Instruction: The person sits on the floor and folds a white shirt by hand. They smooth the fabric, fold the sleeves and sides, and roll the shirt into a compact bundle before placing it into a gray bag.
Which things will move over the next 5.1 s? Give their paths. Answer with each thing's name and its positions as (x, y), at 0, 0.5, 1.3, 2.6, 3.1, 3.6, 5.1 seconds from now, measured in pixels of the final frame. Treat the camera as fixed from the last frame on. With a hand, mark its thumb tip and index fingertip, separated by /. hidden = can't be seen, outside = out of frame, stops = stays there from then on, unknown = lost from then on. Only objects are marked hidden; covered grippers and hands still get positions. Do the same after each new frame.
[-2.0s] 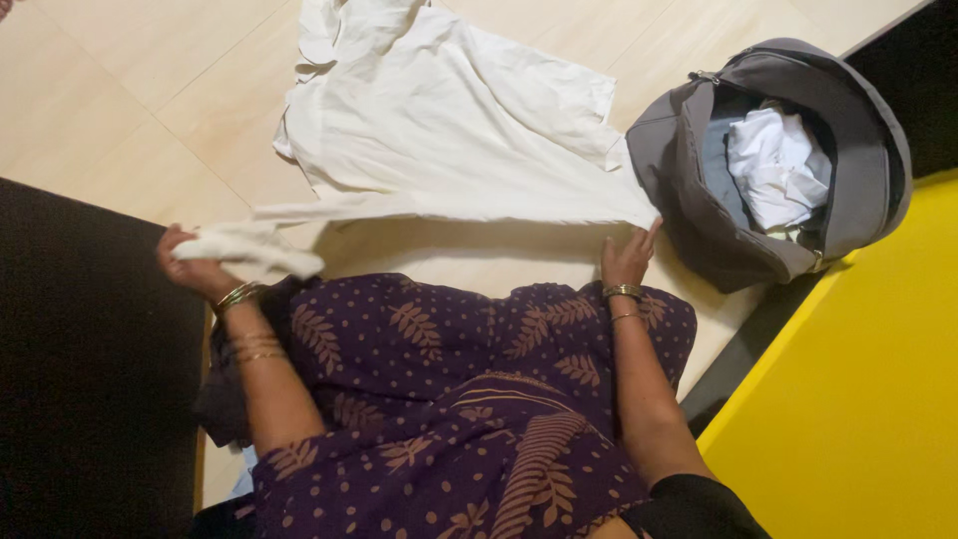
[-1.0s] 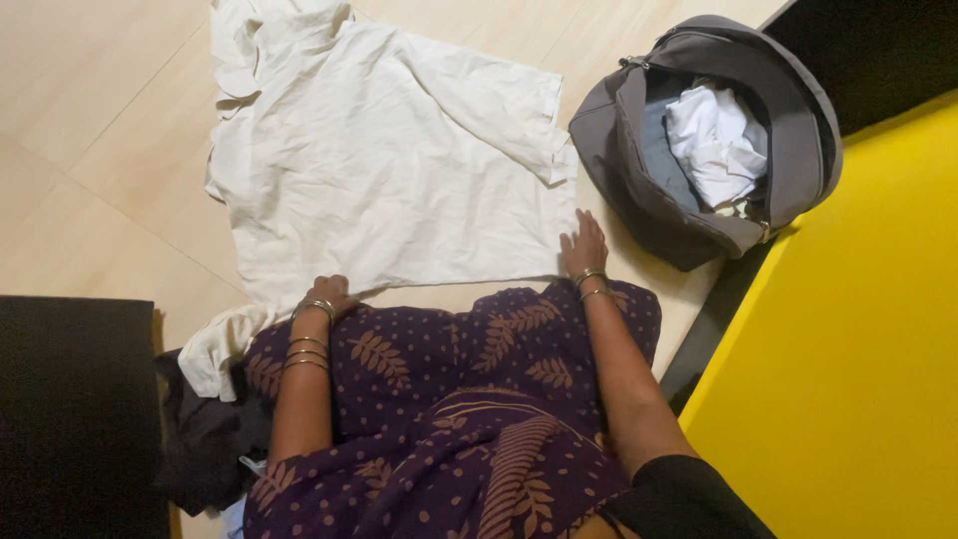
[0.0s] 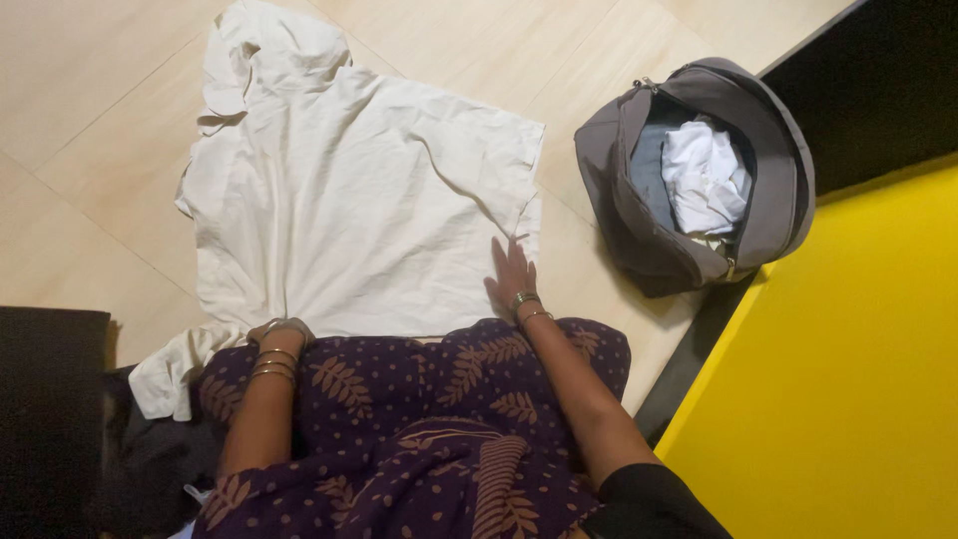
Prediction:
white long-sleeved shirt: (359, 213) (369, 211) (380, 211) (394, 213) stops
left hand: (316, 339)/(296, 332) (363, 340)/(348, 298) (364, 337)/(349, 301) (431, 341)/(450, 324) (296, 305)/(281, 281) (296, 326)/(278, 330) (306, 331)/(274, 298)
right hand: (488, 283)/(498, 242) (504, 253)/(512, 243) (479, 253)/(480, 221) (540, 323)/(552, 270) (539, 318)/(558, 277) (525, 309)/(543, 275) (516, 237)/(539, 213)

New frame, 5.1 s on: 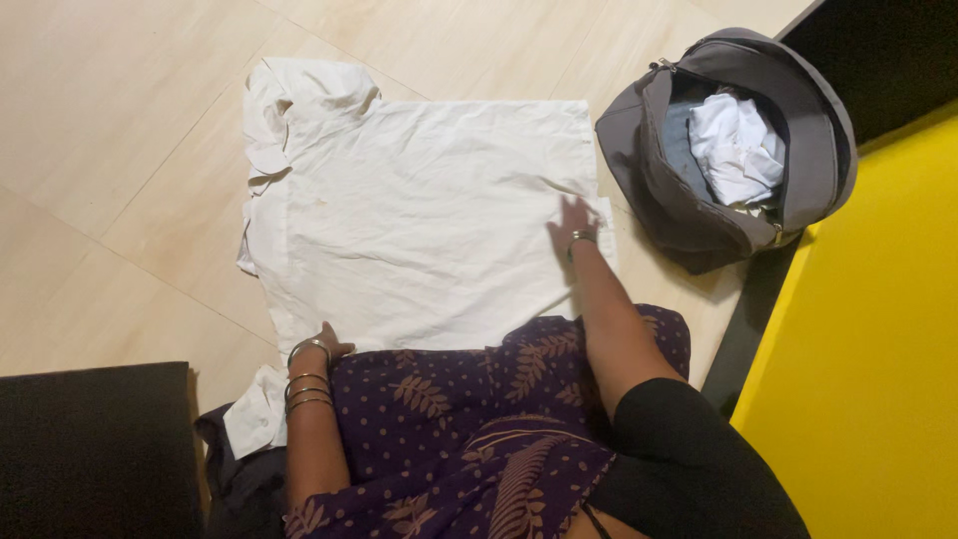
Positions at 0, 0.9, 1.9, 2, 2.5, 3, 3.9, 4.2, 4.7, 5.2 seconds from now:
white long-sleeved shirt: (427, 225) (429, 219) (434, 224) (432, 225) (431, 226) (437, 217) (443, 223) (443, 225) (448, 225) (460, 235)
left hand: (355, 348)/(321, 321) (354, 340)/(323, 319) (356, 341)/(329, 324) (356, 342)/(330, 326) (346, 325)/(323, 320) (308, 352)/(273, 346) (280, 404)/(270, 406) (257, 380)/(253, 386) (231, 376)/(240, 370) (216, 402)/(229, 404)
right hand: (545, 224)/(565, 196) (461, 242)/(471, 209) (525, 239)/(538, 209) (578, 241)/(600, 213) (594, 309)/(613, 298) (625, 294)/(638, 280) (626, 277)/(628, 268) (624, 271)/(622, 263) (645, 293)/(651, 281) (682, 297)/(686, 294)

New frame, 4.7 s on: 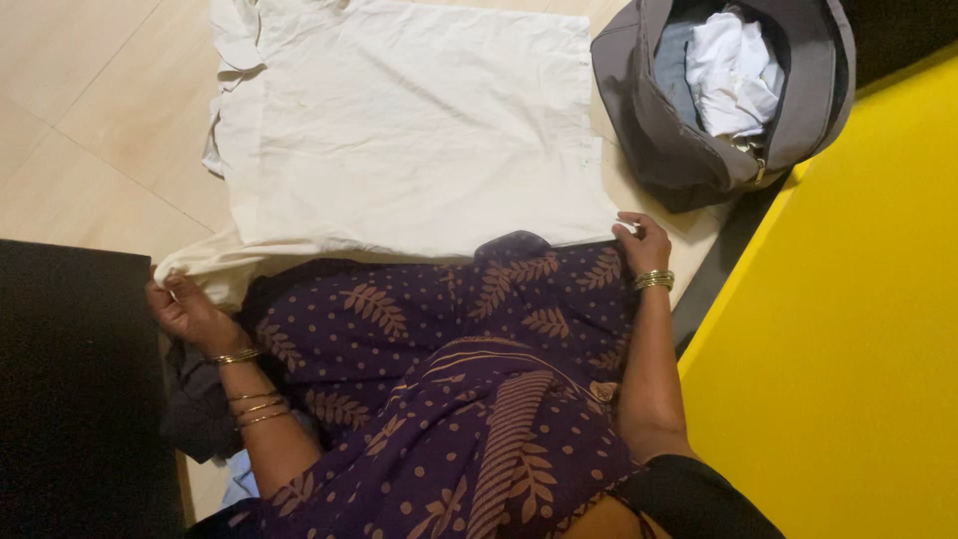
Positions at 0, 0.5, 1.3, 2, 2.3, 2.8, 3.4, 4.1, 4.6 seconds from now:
left hand: (170, 278)/(181, 274) (147, 298)/(164, 303) (163, 241)/(167, 249) (169, 112)/(171, 122) (267, 123)/(237, 110) (357, 228)/(340, 211) (366, 241)/(346, 223) stops
right hand: (614, 228)/(621, 216) (649, 231)/(654, 229) (652, 211)/(653, 212) (599, 122)/(602, 116) (570, 126)/(594, 103) (576, 207)/(613, 192) (573, 196)/(588, 199) (599, 179)/(601, 164) (570, 197)/(575, 184)

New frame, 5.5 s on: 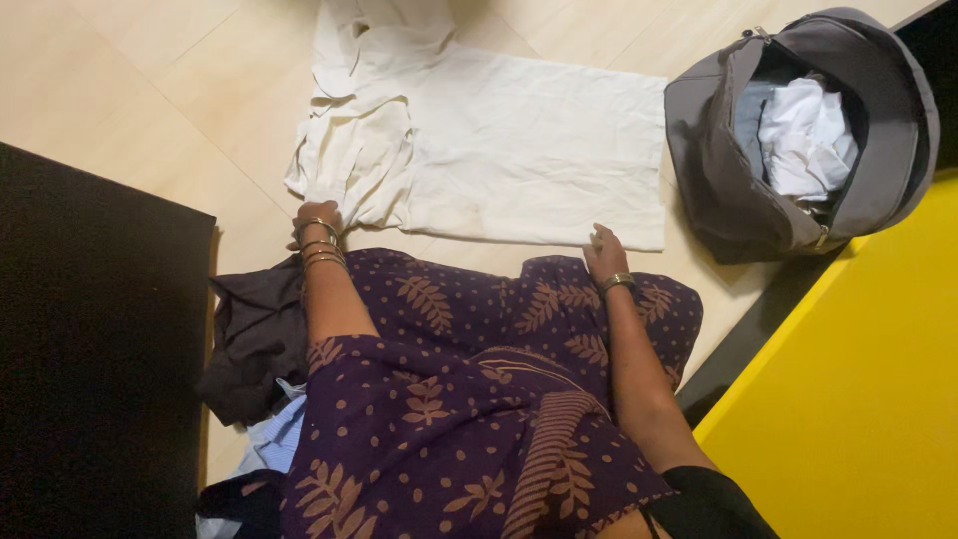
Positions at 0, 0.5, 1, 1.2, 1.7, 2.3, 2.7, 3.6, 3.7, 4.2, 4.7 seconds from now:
left hand: (336, 203)/(322, 210) (420, 207)/(403, 173) (435, 241)/(425, 216) (385, 220)/(368, 191) (385, 232)/(368, 212) (389, 233)/(368, 207) (386, 230)/(369, 214) (381, 226)/(360, 213) (381, 225)/(361, 213) (366, 206)/(353, 202) (437, 224)/(418, 190)
right hand: (584, 244)/(596, 223) (543, 250)/(551, 227) (528, 237)/(543, 204) (538, 208)/(540, 178) (615, 29)/(616, 15) outside (666, 131)/(687, 117) (662, 199)/(668, 192) (658, 205)/(657, 198) (606, 216)/(625, 188) (486, 242)/(498, 204)

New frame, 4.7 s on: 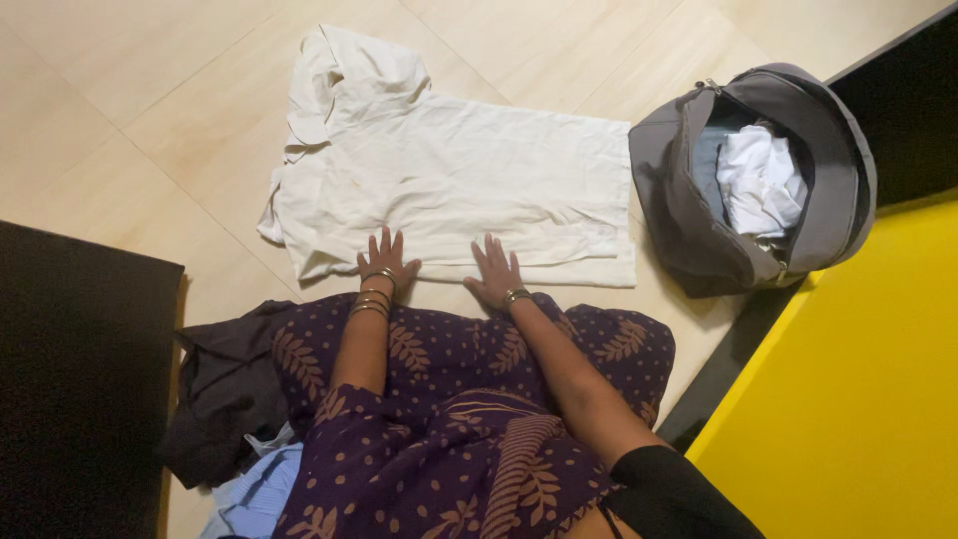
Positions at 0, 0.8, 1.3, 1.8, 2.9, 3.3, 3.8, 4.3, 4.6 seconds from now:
white long-sleeved shirt: (452, 190) (458, 186) (460, 192) (461, 199) (461, 199) (461, 199) (465, 195) (473, 225) (480, 212)
left hand: (418, 263)/(398, 230) (433, 276)/(416, 248) (432, 281)/(413, 260) (441, 285)/(421, 248) (364, 208)/(334, 173) (336, 186)/(310, 163) (323, 130)/(295, 99) (186, 320)/(160, 292) (136, 345)/(111, 316)
right hand: (466, 278)/(476, 241) (525, 287)/(523, 269) (530, 287)/(529, 279) (484, 286)/(488, 252) (520, 297)/(532, 261) (518, 297)/(530, 263) (523, 293)/(533, 263) (547, 249)/(552, 240) (577, 207)/(591, 191)

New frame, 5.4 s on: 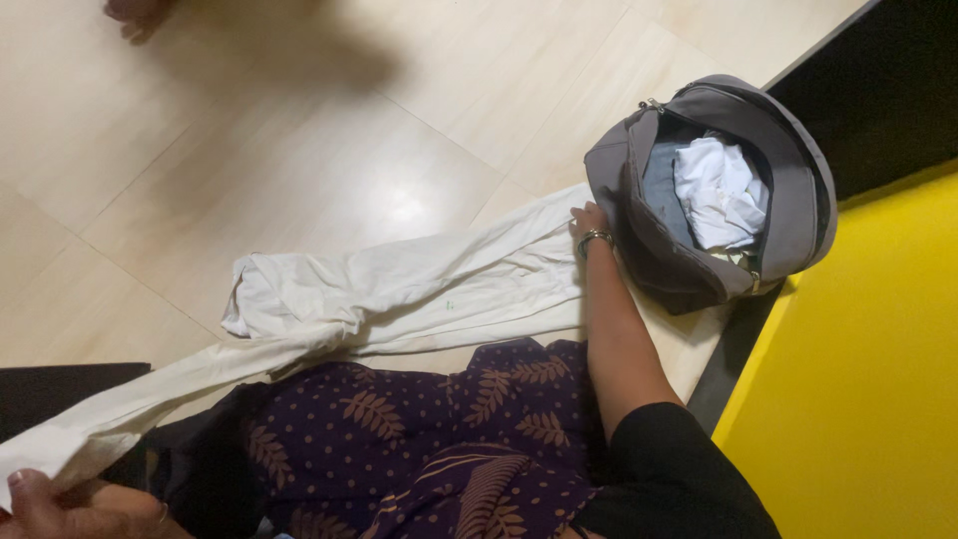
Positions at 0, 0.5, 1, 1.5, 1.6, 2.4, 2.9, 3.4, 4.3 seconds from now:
left hand: (29, 477)/(16, 445) (41, 477)/(32, 446) (55, 483)/(49, 450) (47, 495)/(44, 461) (53, 492)/(42, 464) (376, 410)/(394, 396) (359, 307)/(354, 288) (314, 297)/(300, 294) (302, 310)/(293, 307)
right hand: (565, 204)/(576, 206) (579, 193)/(579, 200) (574, 257)/(573, 256) (592, 256)/(590, 254) (585, 263)/(585, 262) (536, 293)/(550, 269) (478, 356)/(473, 342) (501, 384)/(491, 373) (607, 305)/(610, 286)

